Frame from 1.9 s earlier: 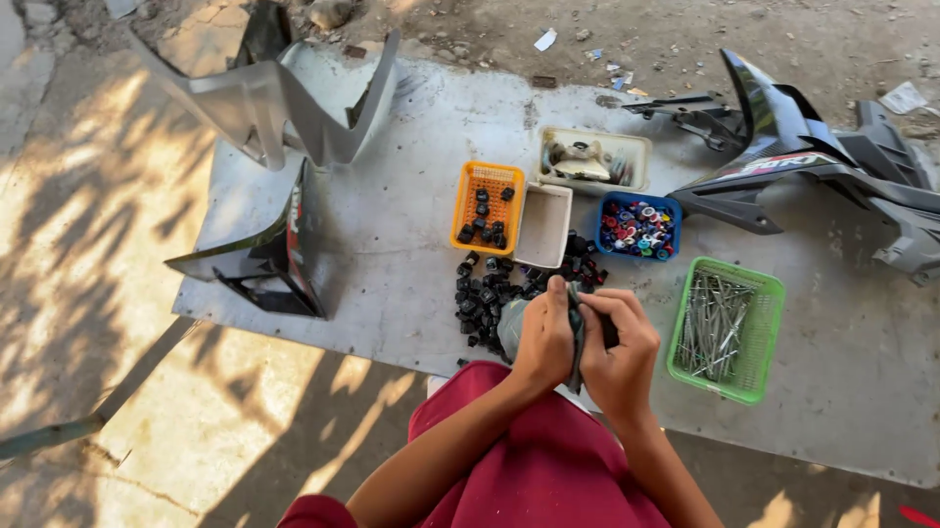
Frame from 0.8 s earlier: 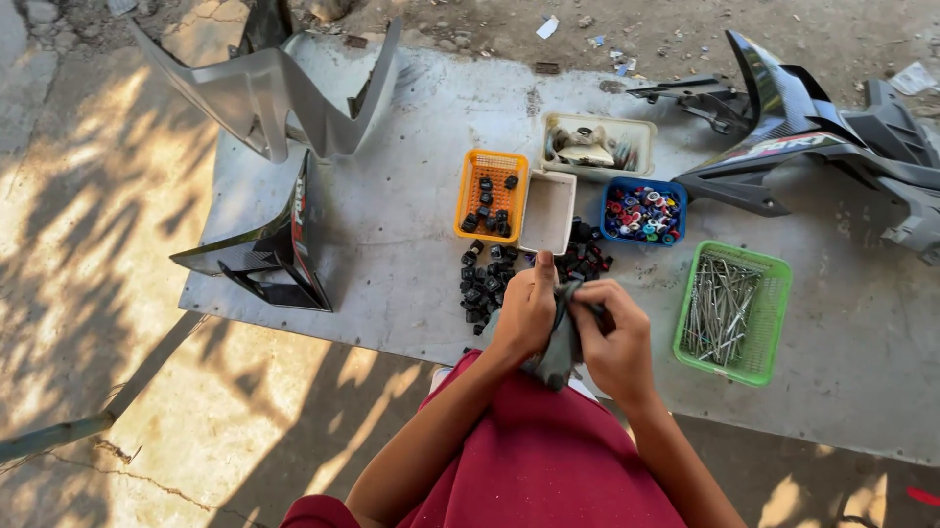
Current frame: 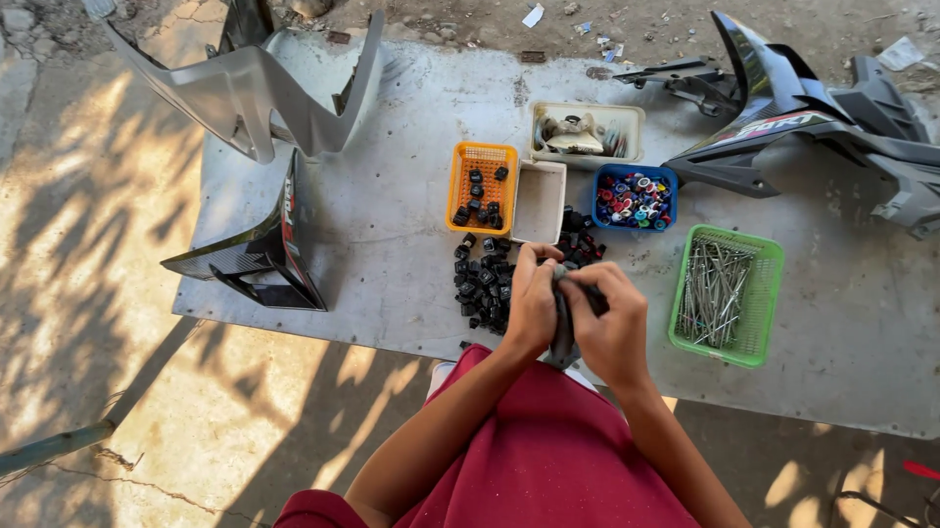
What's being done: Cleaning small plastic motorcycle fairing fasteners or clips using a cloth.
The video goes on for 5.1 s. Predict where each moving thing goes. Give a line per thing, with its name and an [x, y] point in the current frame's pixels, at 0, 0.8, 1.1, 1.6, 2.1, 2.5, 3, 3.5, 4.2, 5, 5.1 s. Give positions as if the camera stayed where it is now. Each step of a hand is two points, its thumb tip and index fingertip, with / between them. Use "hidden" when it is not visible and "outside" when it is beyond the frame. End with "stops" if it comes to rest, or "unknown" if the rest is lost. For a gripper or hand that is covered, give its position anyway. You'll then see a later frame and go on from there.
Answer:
grey-blue cleaning cloth: [566, 315] [563, 314] [576, 321] [567, 309] [564, 321] [578, 310] [532, 278] [518, 269] [506, 277] [542, 291] [551, 296]
left hand: [555, 266]/[560, 256] [539, 251]/[557, 255] [521, 237]/[543, 248] [541, 253]/[578, 263] [537, 256]/[567, 273] [523, 244]/[558, 267] [514, 252]/[533, 263] [468, 215]/[470, 221] [483, 246]/[476, 234] [525, 267]/[539, 276] [530, 278]/[543, 281]
right hand: [570, 286]/[576, 281] [568, 298]/[571, 289] [600, 287]/[606, 279] [558, 297]/[565, 289] [563, 315]/[559, 297] [596, 284]/[601, 272] [535, 271]/[535, 259] [565, 246]/[560, 244] [534, 273]/[533, 268] [554, 277]/[556, 274] [562, 277]/[563, 271]

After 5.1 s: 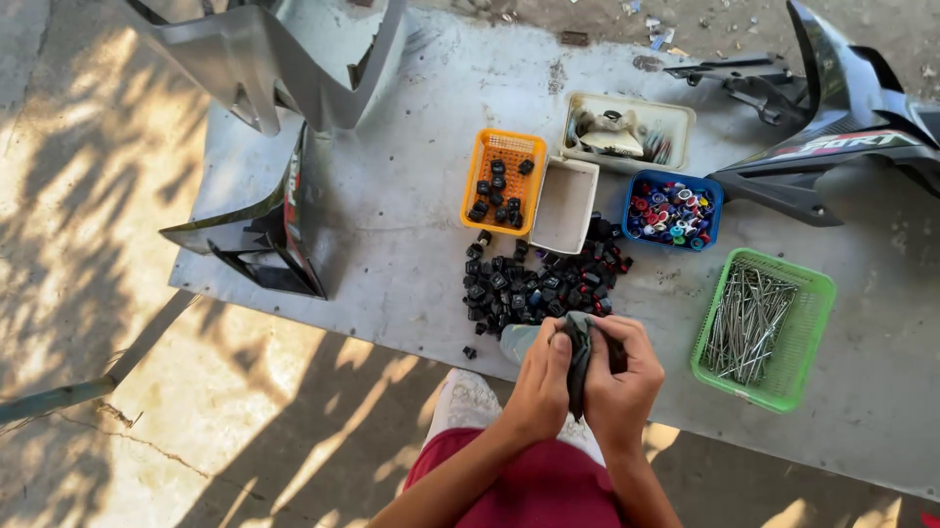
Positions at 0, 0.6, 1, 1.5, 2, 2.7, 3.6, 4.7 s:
grey-blue cleaning cloth: [576, 355] [573, 413] [541, 388] [611, 391] [590, 383] [543, 378] [576, 404] [597, 425]
small black plastic clip: hidden hidden hidden hidden [567, 348] [529, 341] hidden hidden
left hand: [552, 330]/[567, 330] [565, 358]/[577, 359] [560, 345]/[582, 352] [581, 356]/[601, 370] [537, 324]/[591, 337] [478, 309]/[537, 330] [547, 312]/[576, 348] [609, 399]/[610, 330]
right hand: [591, 336]/[594, 328] [589, 404]/[596, 393] [575, 426]/[573, 409] [648, 367]/[654, 357] [608, 380]/[618, 373] [556, 409]/[549, 393] [584, 401]/[586, 397] [624, 387]/[631, 385]

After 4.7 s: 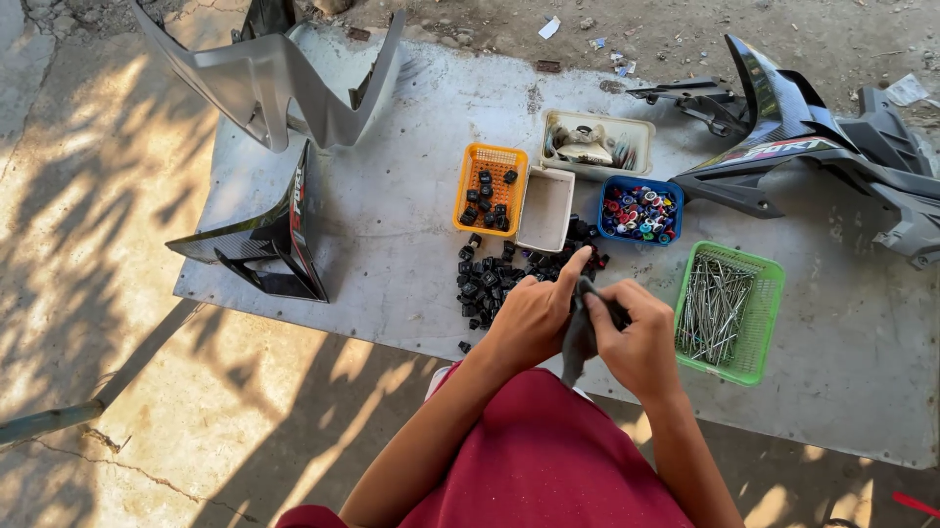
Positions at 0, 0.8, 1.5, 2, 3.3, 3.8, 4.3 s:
grey-blue cleaning cloth: [579, 330] [559, 323] [562, 312] [567, 337] [523, 265] [518, 267] [538, 272]
small black plastic clip: hidden [551, 292] hidden hidden [468, 189] stops
left hand: [587, 315]/[584, 252] [544, 265]/[574, 256] [537, 259]/[555, 255] [549, 267]/[579, 255] [486, 187]/[470, 171] [501, 232]/[492, 220] [533, 260]/[554, 267]
right hand: [597, 295]/[602, 294] [569, 317]/[576, 314] [572, 302]/[568, 287] [574, 312]/[568, 298] [560, 264]/[558, 260] [539, 271]/[543, 265] [548, 268]/[553, 258]

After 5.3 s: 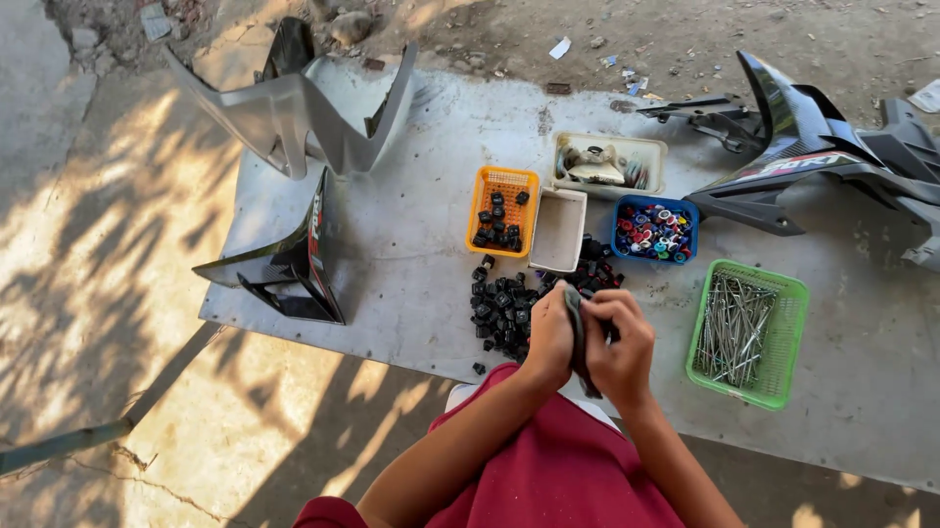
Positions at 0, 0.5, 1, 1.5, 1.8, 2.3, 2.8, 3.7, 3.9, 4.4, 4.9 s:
grey-blue cleaning cloth: [577, 330] [587, 332] [596, 334] [578, 344] [611, 329] [586, 346] [584, 320] [574, 334] [568, 319] [528, 305] [525, 298]
small black plastic clip: hidden hidden hidden hidden [578, 319] [569, 302] [560, 286] hidden hidden [502, 255] hidden
left hand: [557, 280]/[573, 304] [565, 275]/[585, 295] [590, 273]/[580, 286] [562, 276]/[576, 281] [556, 271]/[586, 284] [568, 280]/[583, 273] [554, 257]/[583, 269] [553, 269]/[569, 288] [548, 272]/[562, 291] [507, 250]/[506, 250] [518, 243]/[508, 241]
right hand: [585, 311]/[588, 309] [601, 306]/[600, 302] [628, 305]/[627, 302] [585, 329]/[582, 319] [630, 297]/[631, 290] [593, 323]/[590, 318] [610, 308]/[611, 298] [586, 324]/[589, 322] [578, 296]/[578, 291] [556, 290]/[552, 284] [550, 288]/[550, 278]

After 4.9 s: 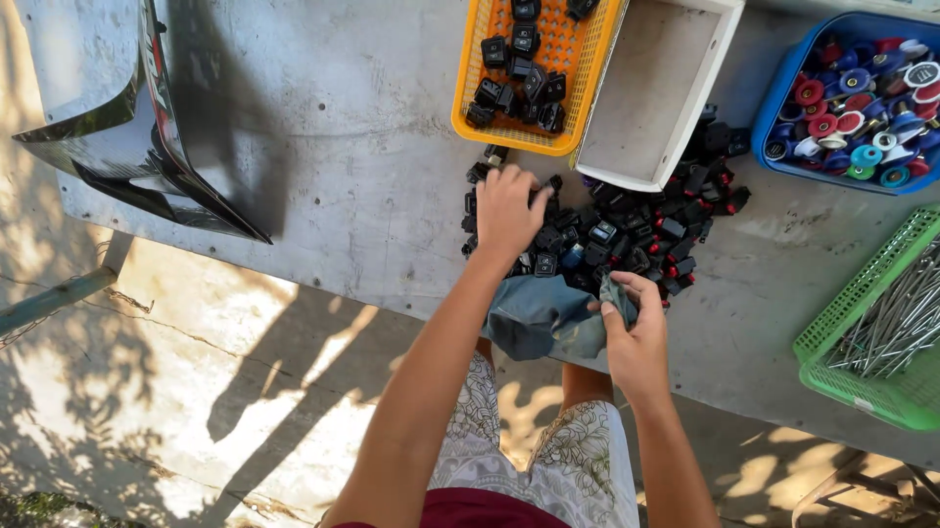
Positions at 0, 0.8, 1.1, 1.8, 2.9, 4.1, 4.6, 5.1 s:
grey-blue cleaning cloth: [555, 315] [673, 503] outside outside outside outside outside outside
small black plastic clip: hidden [681, 497] outside outside outside outside outside outside
left hand: [550, 189]/[532, 182] [684, 527]/[690, 475] outside outside outside outside outside outside
right hand: [604, 301]/[606, 280] [724, 517]/[735, 509] outside outside unknown

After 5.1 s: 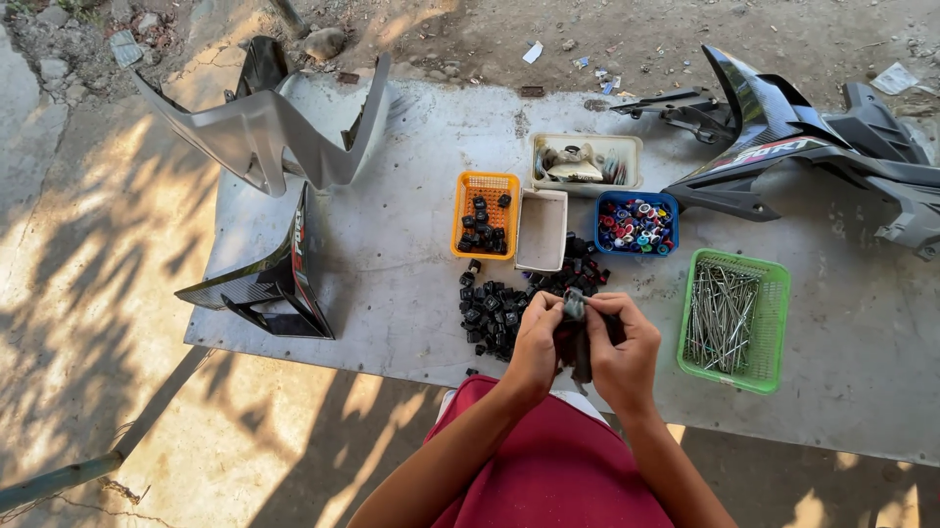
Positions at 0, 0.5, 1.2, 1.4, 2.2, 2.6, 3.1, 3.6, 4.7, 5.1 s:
grey-blue cleaning cloth: [577, 334] [576, 346] [569, 343] [564, 340] [568, 345] [564, 357] [530, 321] [525, 303] [551, 331] [564, 374]
small black plastic clip: [567, 307] [564, 300] [562, 305] [561, 305] [557, 303] [547, 307] hidden hidden hidden hidden
left hand: [557, 305]/[566, 310] [559, 292]/[555, 285] [549, 291]/[561, 302] [548, 295]/[560, 297] [539, 287]/[561, 293] [528, 279]/[550, 281] [500, 253]/[488, 265] [485, 248]/[482, 244] [544, 297]/[549, 318] [557, 294]/[560, 320]
right hand: [582, 313]/[584, 308] [586, 312]/[588, 310] [576, 320]/[578, 314] [562, 322]/[565, 318] [570, 324]/[567, 316] [557, 328]/[552, 321] [553, 305]/[557, 284] [546, 296]/[546, 288] [559, 327]/[558, 316] [570, 345]/[569, 338]

